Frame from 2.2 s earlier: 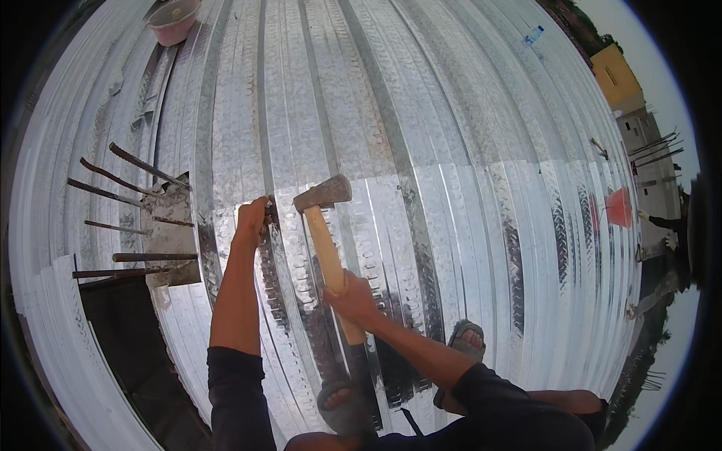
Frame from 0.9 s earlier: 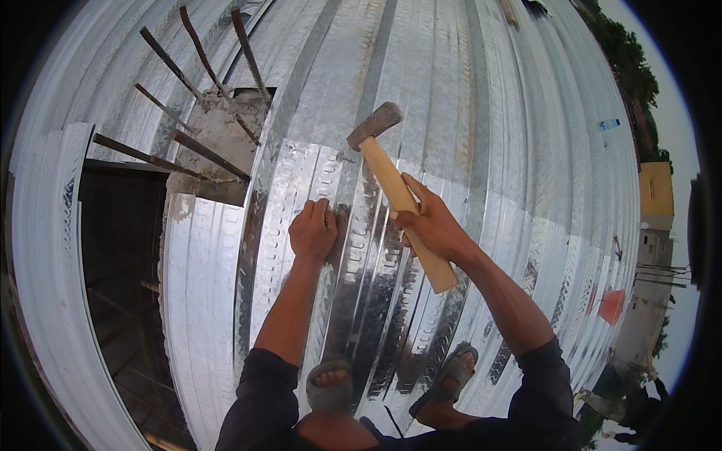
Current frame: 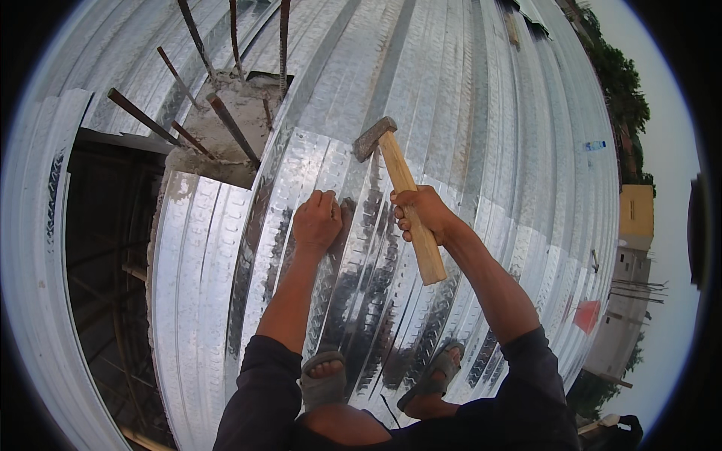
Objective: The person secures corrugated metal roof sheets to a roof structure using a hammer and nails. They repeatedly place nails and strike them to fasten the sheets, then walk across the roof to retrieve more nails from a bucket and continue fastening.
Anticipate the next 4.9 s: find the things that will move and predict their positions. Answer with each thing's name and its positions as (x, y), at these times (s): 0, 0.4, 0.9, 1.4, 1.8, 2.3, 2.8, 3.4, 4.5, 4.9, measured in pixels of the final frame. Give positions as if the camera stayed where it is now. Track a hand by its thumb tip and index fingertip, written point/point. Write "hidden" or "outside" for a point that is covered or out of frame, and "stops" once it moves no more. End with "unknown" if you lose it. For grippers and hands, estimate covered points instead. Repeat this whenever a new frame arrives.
hatchet-style hammer with wooden handle: (403, 189) (359, 206) (364, 204) (396, 204) (387, 206) (393, 205) (392, 203) (399, 202) stops
left hand: (333, 202)/(332, 196) (324, 266)/(326, 251) (317, 263)/(317, 250) (339, 158)/(336, 159) (326, 156)/(313, 157) (328, 153)/(318, 156) (322, 153)/(311, 156) (327, 152)/(317, 156) (332, 155)/(328, 151) (334, 155)/(330, 150)
right hand: (392, 198)/(396, 202) (335, 216)/(337, 215) (344, 218)/(348, 215) (362, 232)/(367, 228) (352, 233)/(357, 227) (358, 236)/(361, 227) (358, 237)/(360, 226) (364, 235)/(370, 226) stops

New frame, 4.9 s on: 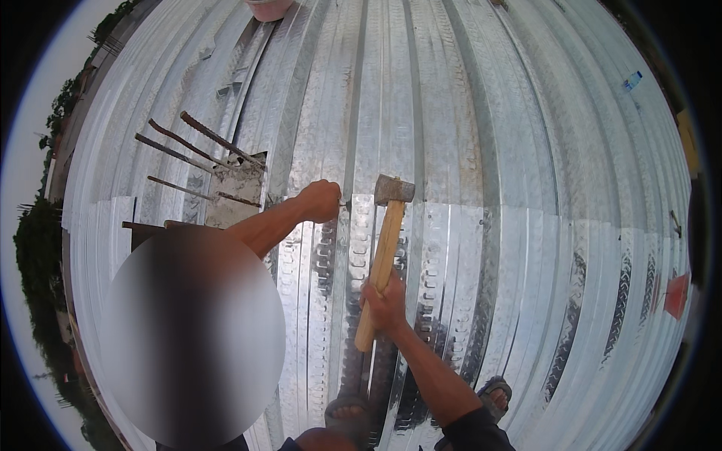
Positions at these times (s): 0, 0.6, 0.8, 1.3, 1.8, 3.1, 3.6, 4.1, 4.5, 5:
hatchet-style hammer with wooden handle: (385, 250) (382, 251) (379, 250) (382, 252) (390, 258) (351, 276) stops
left hand: (331, 209)/(328, 204) (340, 208)/(330, 207) (340, 203)/(328, 205) (335, 212)/(335, 205) (307, 248)/(303, 247) (271, 277)/(269, 272) stops
right hand: (365, 286)/(370, 275) (361, 288)/(368, 280) (359, 287)/(365, 279) (362, 282)/(367, 272) (374, 281)/(377, 276) (344, 206)/(349, 209) (348, 200)/(358, 197) (363, 203)/(362, 198) (358, 192)/(364, 189) (360, 186)/(370, 184)

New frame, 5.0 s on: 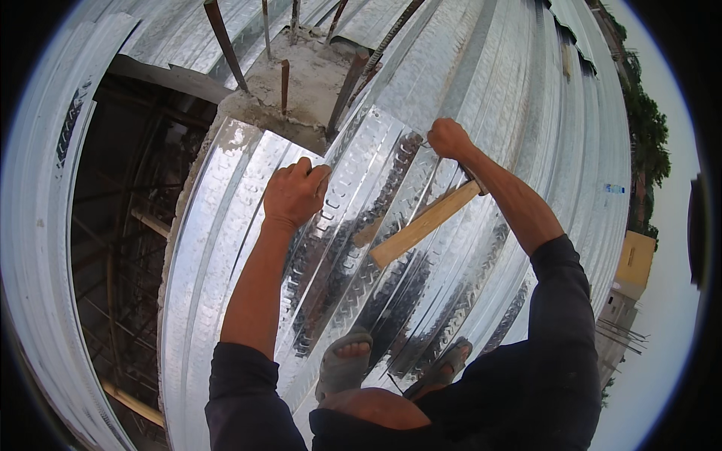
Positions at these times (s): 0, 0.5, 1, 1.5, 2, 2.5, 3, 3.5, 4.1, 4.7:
left hand: (321, 179)/(324, 172) (320, 176)/(323, 169) (318, 175)/(321, 168) (317, 175)/(321, 167) (321, 176)/(324, 169) (332, 176)/(333, 168) (329, 177)/(329, 171) (327, 179)/(326, 173) (337, 175)/(341, 166) (337, 177)/(336, 168)
right hand: (432, 137)/(438, 140) (429, 131)/(438, 137) (429, 133)/(435, 136) (433, 137)/(437, 136) (434, 135)/(440, 137) (440, 152)/(440, 148) (436, 139)/(436, 134) (439, 150)/(439, 145) (447, 131)/(444, 125) (448, 130)/(450, 126)

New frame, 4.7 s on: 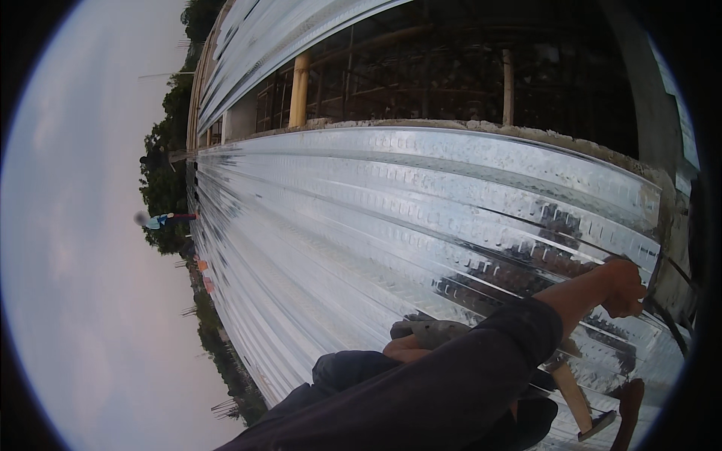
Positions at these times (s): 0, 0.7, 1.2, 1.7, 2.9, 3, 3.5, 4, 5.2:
right hand: (625, 390)/(627, 391) (606, 378)/(610, 375) (614, 375)/(610, 375) (612, 378)/(611, 374) (617, 389)/(618, 388) (611, 394)/(613, 396) (617, 394)/(618, 394) (620, 396)/(622, 400) (629, 392)/(631, 394)

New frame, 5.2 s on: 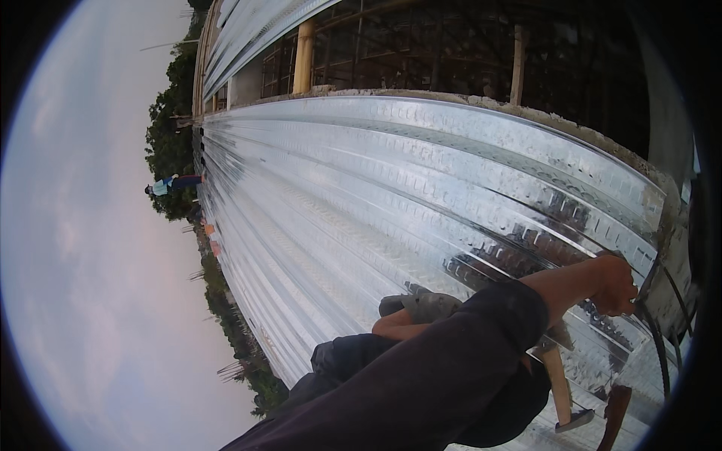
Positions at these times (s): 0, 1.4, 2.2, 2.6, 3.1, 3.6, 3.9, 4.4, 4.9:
right hand: (614, 388)/(616, 390) (605, 386)/(601, 393) (594, 393)/(601, 390) (600, 400)/(601, 400) (590, 385)/(594, 381) (600, 384)/(608, 385) (596, 382)/(606, 387) (596, 386)/(605, 393) (607, 383)/(610, 391)

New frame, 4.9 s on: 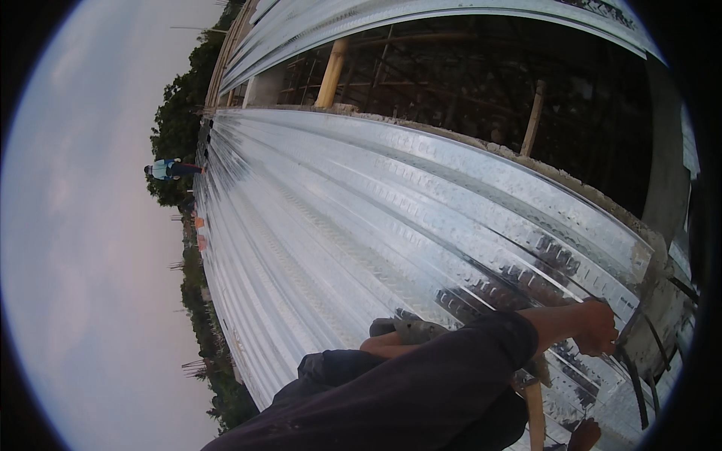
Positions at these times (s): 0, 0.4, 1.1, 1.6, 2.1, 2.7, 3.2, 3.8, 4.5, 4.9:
left hand: (595, 352)/(599, 346) (594, 351)/(597, 346) (592, 353)/(597, 346) (592, 344)/(599, 341) (592, 347)/(600, 343) (592, 345)/(600, 342) (593, 341)/(603, 338) (608, 379)/(613, 366) (599, 390)/(598, 384) (600, 393)/(604, 387)
right hand: (578, 420)/(581, 428) (575, 422)/(577, 429) (585, 418)/(582, 426) (576, 418)/(577, 421) (570, 431)/(574, 429) (569, 428)/(570, 430) outside (528, 443)/(531, 450) stops

